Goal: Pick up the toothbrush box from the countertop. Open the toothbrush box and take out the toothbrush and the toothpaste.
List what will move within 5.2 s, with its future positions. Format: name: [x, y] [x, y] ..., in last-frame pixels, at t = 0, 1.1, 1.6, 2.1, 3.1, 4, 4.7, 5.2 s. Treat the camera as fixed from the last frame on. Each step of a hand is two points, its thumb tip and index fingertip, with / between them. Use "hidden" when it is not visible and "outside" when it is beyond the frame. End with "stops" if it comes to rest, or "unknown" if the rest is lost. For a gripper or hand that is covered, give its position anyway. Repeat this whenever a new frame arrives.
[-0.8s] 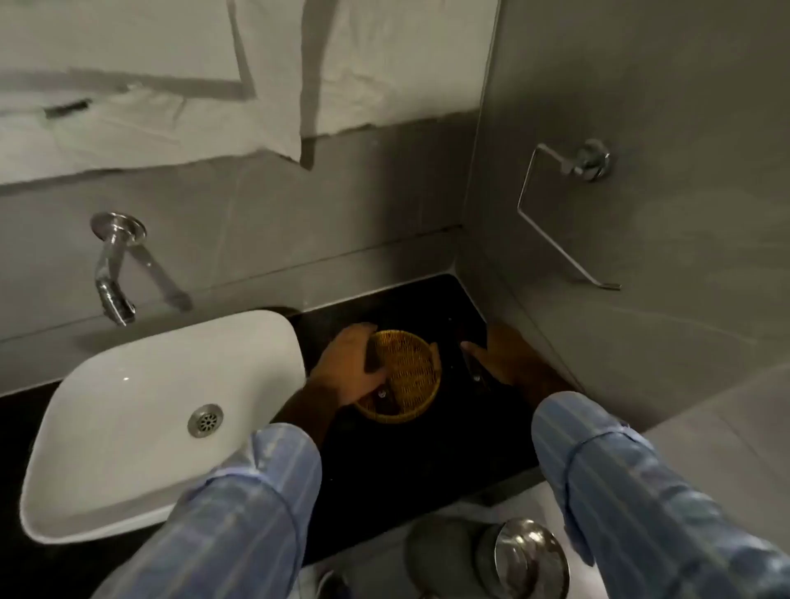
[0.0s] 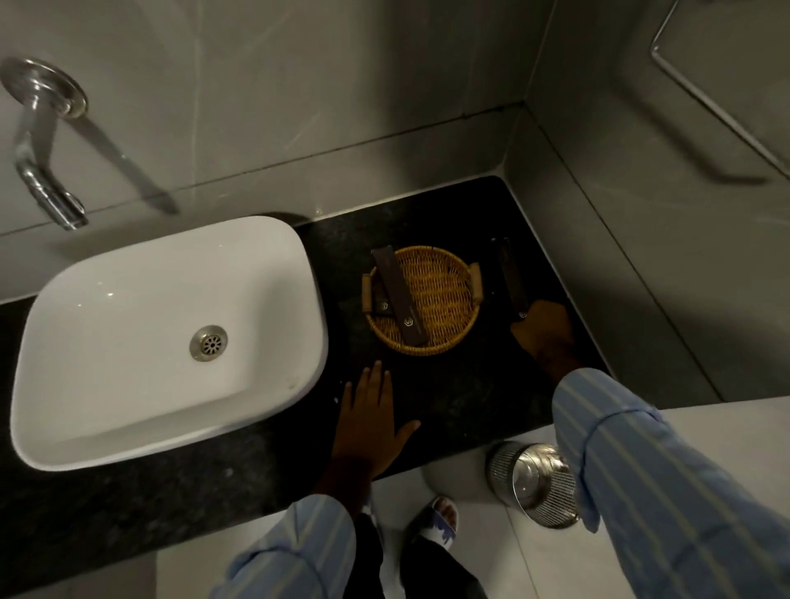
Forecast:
long dark brown toothbrush box: [512, 282] [575, 37] outside outside outside outside outside [550, 114]
white toothbrush: hidden hidden hidden hidden hidden hidden outside [518, 99]
small red and blue toothpaste tube: hidden hidden hidden hidden hidden outside [304, 55] [453, 148]
left hand: [417, 417]/[383, 368] outside outside outside outside [475, 9]/[488, 1] [311, 64]/[329, 62] [455, 149]/[468, 160]
right hand: [518, 325]/[526, 324] [595, 168]/[606, 151] [628, 115]/[636, 89] [552, 73]/[538, 128] outside outside outside [510, 159]/[681, 36]

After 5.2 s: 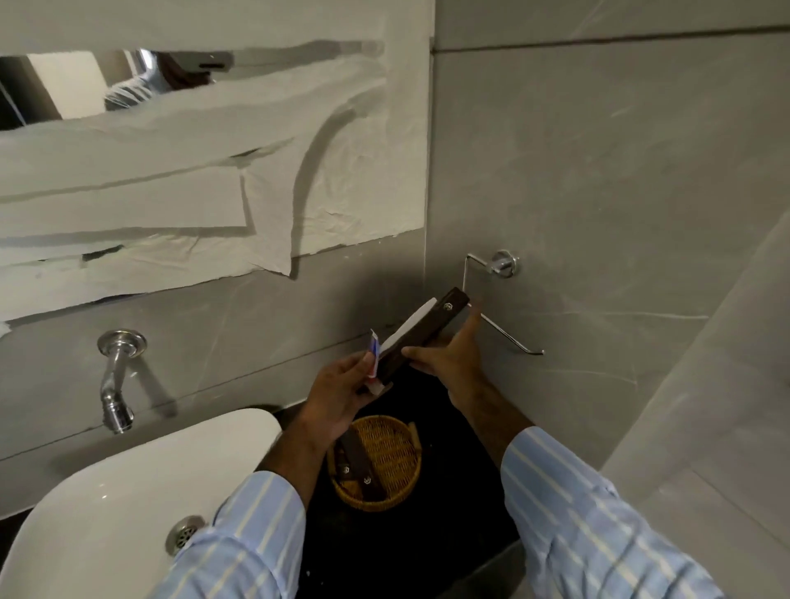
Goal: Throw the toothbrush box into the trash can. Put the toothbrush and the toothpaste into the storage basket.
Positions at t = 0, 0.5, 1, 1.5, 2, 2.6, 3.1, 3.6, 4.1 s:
long dark brown toothbrush box: [423, 331] [461, 420] [522, 559] outside outside outside outside outside hidden
white toothbrush: [399, 332] [425, 386] [499, 525] outside outside [560, 593] [535, 520] [443, 435] [403, 416]
small red and blue toothpaste tube: [373, 356] [405, 412] [475, 534] outside outside [548, 592] [522, 496] [409, 411] [369, 415]
left hand: [373, 357]/[382, 360] [408, 421]/[414, 422] [476, 537]/[476, 531] outside outside [545, 595]/[541, 588] [516, 489]/[510, 470] [405, 410]/[400, 402] [370, 409]/[369, 405]
right hand: [401, 358]/[461, 302] [457, 437]/[466, 423] [519, 571]/[527, 559] outside outside [572, 596]/[568, 585] [534, 509]/[527, 504] [442, 434]/[443, 422] [402, 411]/[404, 416]

